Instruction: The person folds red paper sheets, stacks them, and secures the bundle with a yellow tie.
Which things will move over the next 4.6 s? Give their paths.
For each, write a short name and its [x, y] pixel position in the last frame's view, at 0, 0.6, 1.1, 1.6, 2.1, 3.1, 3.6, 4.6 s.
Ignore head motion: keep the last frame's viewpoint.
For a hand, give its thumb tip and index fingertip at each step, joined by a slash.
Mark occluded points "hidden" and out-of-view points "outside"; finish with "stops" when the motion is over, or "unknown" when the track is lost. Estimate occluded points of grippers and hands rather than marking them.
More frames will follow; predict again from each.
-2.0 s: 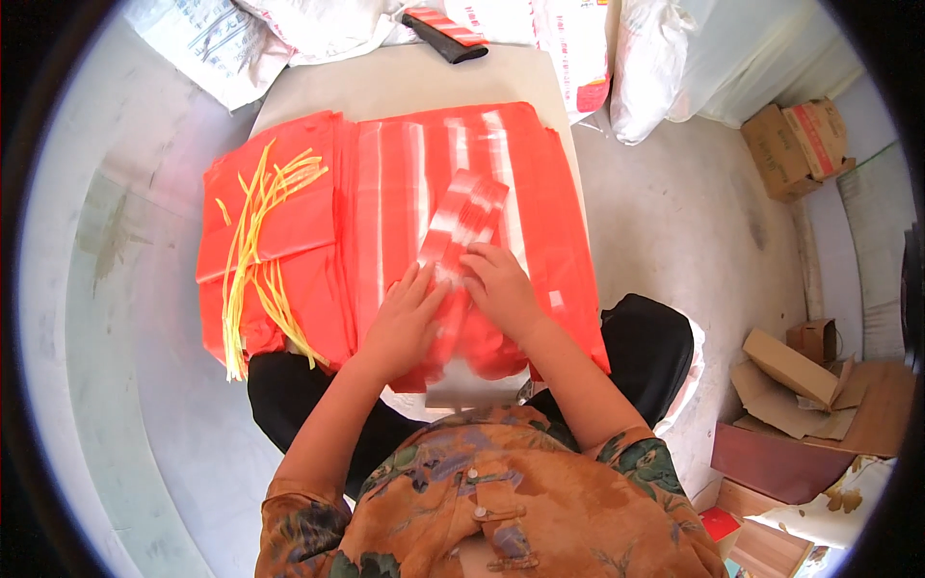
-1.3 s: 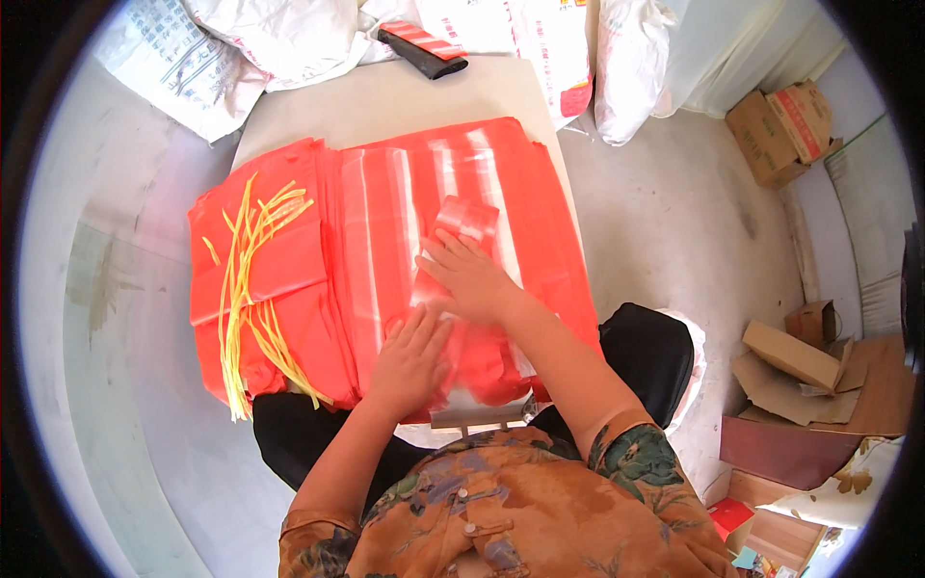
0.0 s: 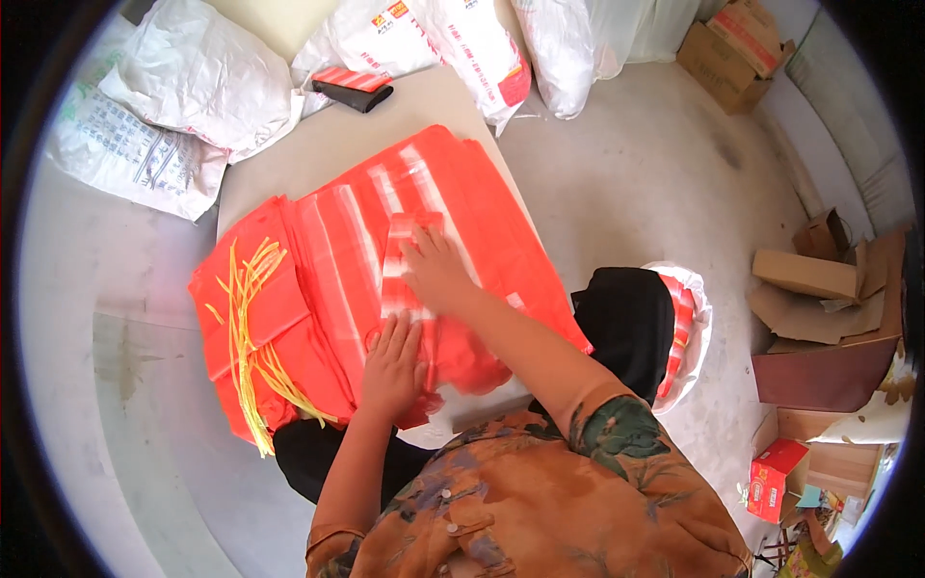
folded red-and-white striped bundle: [409, 296] [402, 303] [398, 302] [410, 302] [411, 298] [404, 319] [402, 311] [413, 312]
yellow tie: hidden hidden hidden hidden [243, 345] [322, 307] [330, 304] [449, 296]
left hand: [421, 362]/[415, 323] [436, 394]/[421, 350] [465, 402]/[449, 354] [280, 382]/[269, 372] [249, 376]/[248, 374] [370, 308]/[394, 303] [381, 305]/[395, 299] [406, 319]/[406, 311]
right hand: [408, 277]/[407, 241] [414, 305]/[423, 260] [402, 325]/[406, 260] [412, 322]/[419, 259] [412, 316]/[421, 251] [413, 300]/[408, 288] [430, 290]/[425, 288] [501, 265]/[513, 273]

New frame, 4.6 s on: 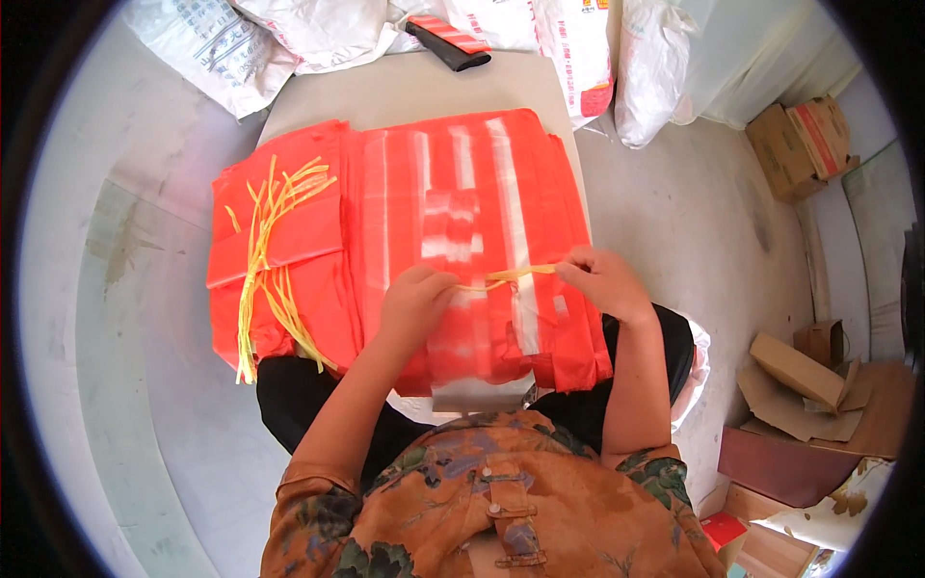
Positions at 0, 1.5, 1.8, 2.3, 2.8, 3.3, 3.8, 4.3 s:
folded red-and-white striped bundle: [455, 282] [457, 282] [460, 285] [463, 286] [465, 285] [469, 261] stops
yellow tie: [499, 279] [421, 250] [425, 248] [419, 252] [427, 249] [432, 257] [485, 237] [468, 243]
left hand: [445, 286]/[448, 279] [455, 272]/[457, 265] [456, 271]/[459, 263] [446, 266]/[447, 264] [452, 269]/[448, 272] [473, 288]/[476, 277] [469, 278]/[472, 254] [467, 281]/[466, 278]
right hand: [560, 267]/[568, 277] [472, 280]/[475, 277] [484, 276]/[481, 270] [500, 282]/[500, 283] [480, 274]/[482, 284] [470, 282]/[467, 276] [476, 267]/[477, 257] [476, 276]/[471, 262]

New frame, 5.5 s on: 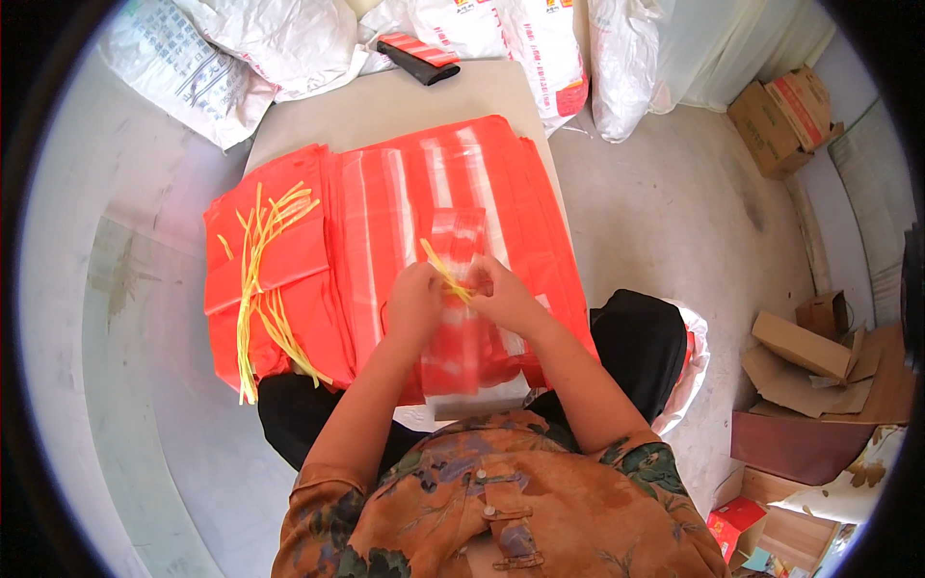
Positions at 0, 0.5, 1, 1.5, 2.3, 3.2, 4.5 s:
folded red-and-white striped bundle: [455, 293] [455, 295] [454, 301] [463, 291] [462, 291] [676, 350] [668, 380]
yellow tie: [449, 280] [452, 283] [456, 303] [448, 286] [460, 279] [673, 341] [664, 382]
left hand: [438, 280]/[437, 282] [437, 305]/[428, 285] [437, 319]/[442, 294] [458, 325]/[447, 297] [455, 329]/[427, 287] [492, 413]/[499, 364] [443, 408]/[442, 393]
right hand: [470, 300]/[470, 282] [470, 297]/[472, 270] [472, 275]/[491, 243] [455, 273]/[455, 233] [483, 270]/[494, 239] [663, 380]/[676, 362] [627, 404]/[643, 389]

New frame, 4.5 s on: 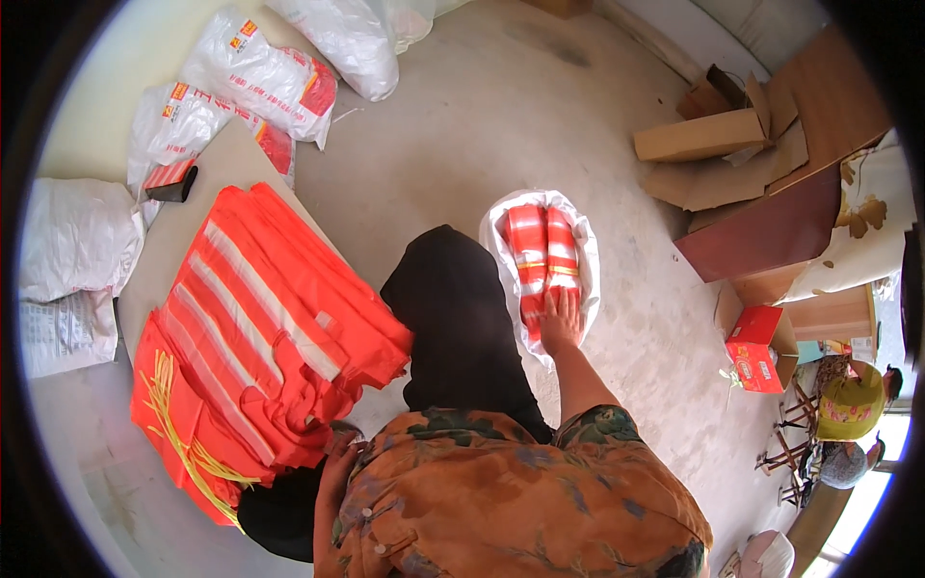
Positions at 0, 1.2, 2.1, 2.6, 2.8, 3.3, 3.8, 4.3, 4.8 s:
folded red-and-white striped bundle: [562, 267] [504, 270] [504, 270] hidden hidden hidden hidden hidden hidden
red sheet with white stripes: [243, 325] [243, 325] [247, 320] [249, 322] [247, 324] [243, 327] [241, 336] [241, 350] [235, 339]
left hand: [355, 445]/[355, 430] [382, 436]/[378, 425] [248, 417]/[249, 399] [215, 385]/[217, 371] [213, 384]/[216, 369] [227, 385]/[210, 377] [256, 426]/[234, 405] [250, 447]/[243, 429] [245, 384]/[237, 365]
right hand: [541, 317]/[547, 292] [296, 371]/[269, 363] [268, 336]/[269, 341] [274, 324]/[271, 326] [273, 321]/[269, 324] [266, 326]/[265, 329] [270, 350]/[266, 350] [291, 385]/[279, 386] [292, 390]/[282, 394]

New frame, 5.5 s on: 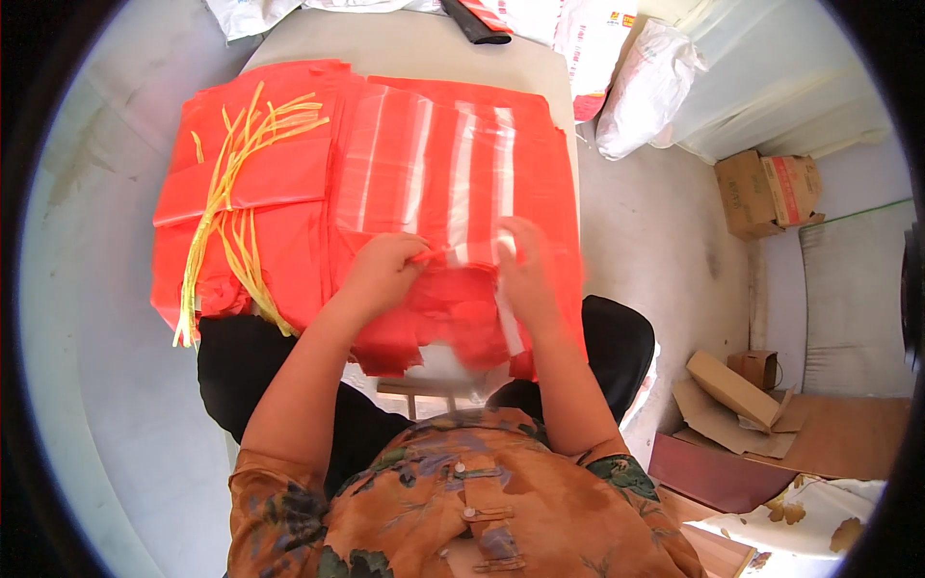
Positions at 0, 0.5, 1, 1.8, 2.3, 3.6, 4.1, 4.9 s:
left hand: [423, 262]/[427, 252] [421, 248]/[425, 254] [422, 248]/[425, 254] [424, 250]/[429, 249] [423, 253]/[430, 251] [425, 260]/[431, 254] [422, 294]/[435, 281] [426, 289]/[428, 281]
right hand: [500, 245]/[504, 225] [536, 233]/[543, 209] [555, 249]/[550, 228] [554, 303]/[536, 289] [549, 232]/[557, 212] [524, 331]/[512, 330] [495, 264]/[491, 249] [442, 257]/[434, 235]

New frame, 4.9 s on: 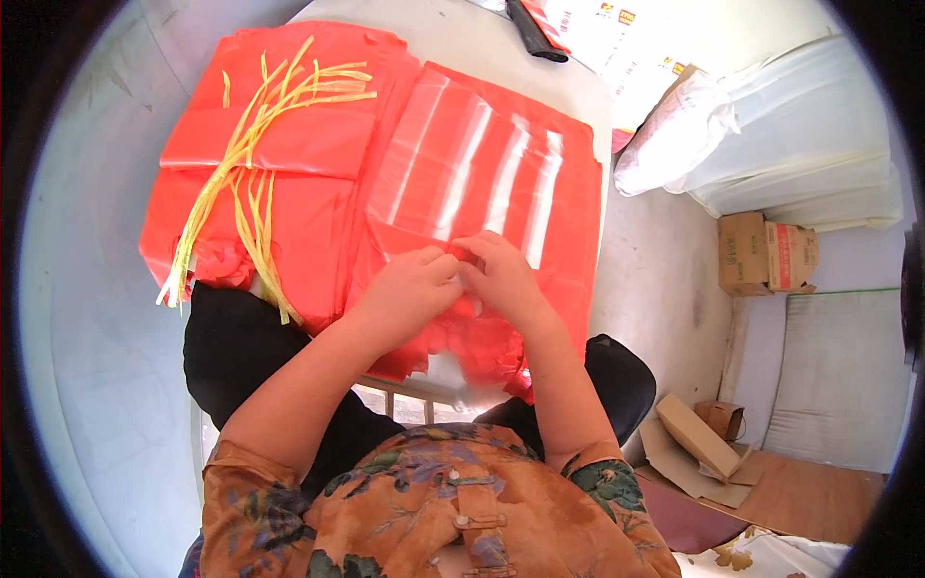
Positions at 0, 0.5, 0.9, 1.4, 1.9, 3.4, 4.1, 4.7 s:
red sheet with white stripes: [470, 185] [472, 183] [470, 185] [471, 183] [478, 180] [467, 202] [468, 209] [476, 209]
left hand: [445, 297]/[448, 290] [452, 269]/[449, 262] [453, 260]/[447, 251] [439, 273]/[454, 246] [409, 245]/[414, 239] [450, 249]/[464, 217] [466, 251]/[466, 245] [468, 250]/[468, 243]
right hand: [463, 266]/[458, 242] [480, 278]/[480, 250] [472, 291]/[468, 271] [477, 283]/[468, 254] [490, 270]/[476, 247] [495, 259]/[503, 266] [479, 315]/[471, 300] [572, 327]/[568, 312]

